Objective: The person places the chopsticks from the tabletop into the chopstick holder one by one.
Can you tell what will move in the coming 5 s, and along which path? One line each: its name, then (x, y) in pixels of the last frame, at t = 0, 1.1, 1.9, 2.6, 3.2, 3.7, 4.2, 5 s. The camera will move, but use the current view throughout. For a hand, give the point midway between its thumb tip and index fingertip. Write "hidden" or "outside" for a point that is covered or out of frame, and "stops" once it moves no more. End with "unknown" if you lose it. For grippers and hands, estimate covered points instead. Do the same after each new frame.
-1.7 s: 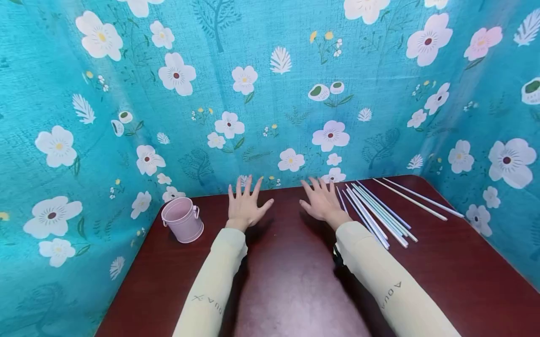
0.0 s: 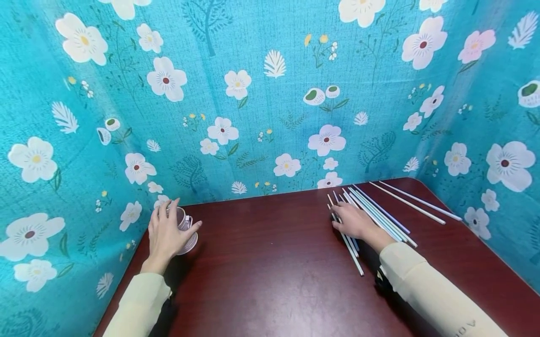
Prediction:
pink metal chopstick holder: (180, 231) (177, 231) (177, 231) (177, 231) (178, 232) (180, 233) (186, 234) (209, 234)
pale green chopstick: (345, 241) (345, 241) (344, 242) (340, 242) (335, 243) (332, 241) stops
left hand: (192, 211) (176, 219) (177, 221) (175, 221) (176, 222) (179, 224) (187, 224) (211, 226)
right hand: (337, 217) (342, 227) (341, 234) (340, 237) (337, 239) (334, 237) (334, 240) (334, 242)

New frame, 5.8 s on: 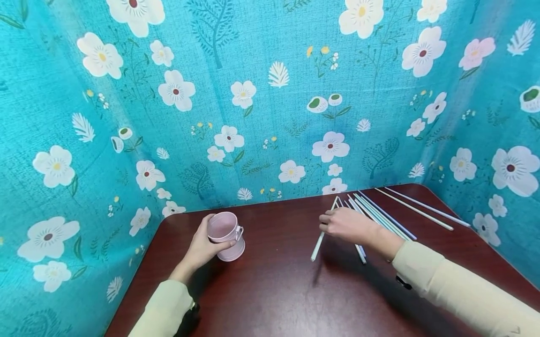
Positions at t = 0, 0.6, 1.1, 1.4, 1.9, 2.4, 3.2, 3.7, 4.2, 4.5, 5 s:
pink metal chopstick holder: (226, 237) (241, 236) (257, 235) (263, 235) (271, 235) (280, 235) (292, 236) (295, 236) stops
pale green chopstick: (324, 230) (316, 225) (306, 222) (303, 217) (302, 206) (302, 197) (298, 185) (297, 187) (301, 190) (303, 194) (301, 200)
left hand: (228, 228) (244, 227) (261, 227) (267, 227) (276, 227) (285, 227) (297, 228) (301, 229) stops
right hand: (333, 226) (326, 224) (312, 224) (309, 220) (307, 212) (307, 202) (302, 191) (301, 194) (305, 196) (306, 199) (304, 206)

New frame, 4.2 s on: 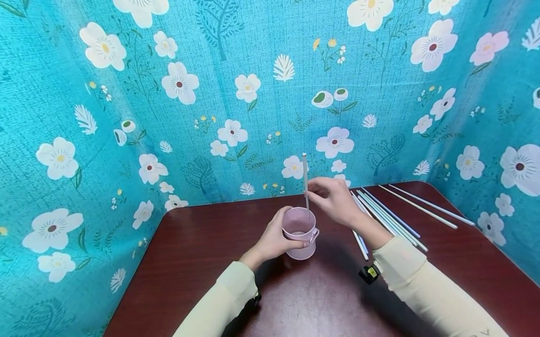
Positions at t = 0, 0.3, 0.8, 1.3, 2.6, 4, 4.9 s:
pale green chopstick: (305, 186) (307, 190) (304, 196) (305, 197) (293, 203) stops
pale pink chopstick: (355, 235) (355, 235) (355, 235) (355, 235) (355, 235) (355, 235) (341, 222)
right hand: (309, 192) (310, 196) (308, 203) (309, 205) (311, 206) (349, 219) (353, 223)

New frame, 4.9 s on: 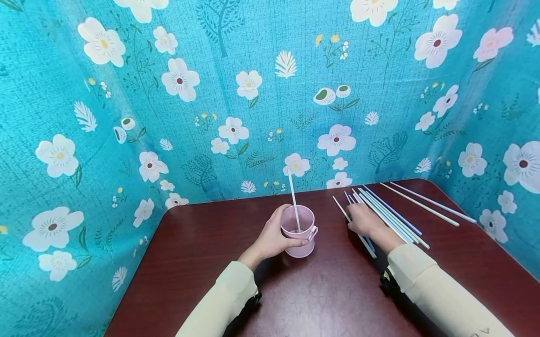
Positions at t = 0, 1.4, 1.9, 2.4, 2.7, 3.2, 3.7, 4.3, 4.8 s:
pale pink chopstick: (351, 223) (357, 230) (367, 234) (372, 240) (372, 244) (374, 240) (382, 242) (394, 247) (390, 239)
right hand: (355, 221) (362, 230) (366, 229) (366, 234) (368, 238) (376, 228) (380, 229) (389, 229) (387, 221)

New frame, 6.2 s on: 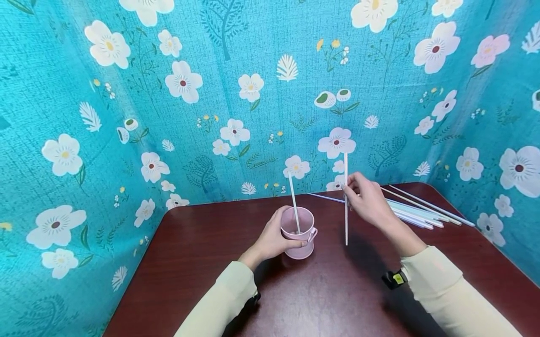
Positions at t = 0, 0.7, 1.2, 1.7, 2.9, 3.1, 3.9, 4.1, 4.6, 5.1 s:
pale pink chopstick: (346, 199) (325, 176) (320, 176) (316, 187) (307, 201) (305, 202) (299, 203) stops
right hand: (348, 185) (328, 166) (323, 164) (319, 176) (310, 201) (308, 201) (305, 205) (306, 203) (319, 197) (334, 199)

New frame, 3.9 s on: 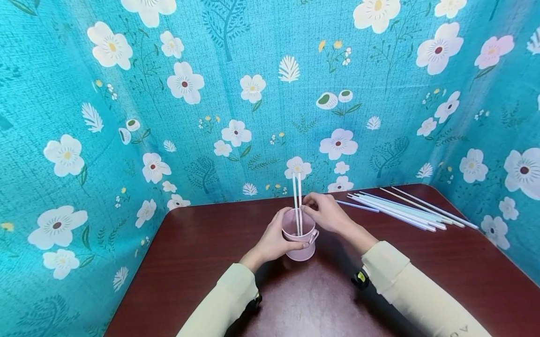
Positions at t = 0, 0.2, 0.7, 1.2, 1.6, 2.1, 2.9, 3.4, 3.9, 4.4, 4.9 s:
lavender blue chopstick: (348, 204) (348, 204) (348, 204) (348, 204) (348, 204) (348, 204) (337, 201) (336, 203) (339, 211) (340, 218) (343, 226)
right hand: (306, 206) (307, 204) (321, 199) (335, 200) (344, 201) (350, 203) (351, 202) (350, 205) (350, 212) (350, 215) (353, 220)

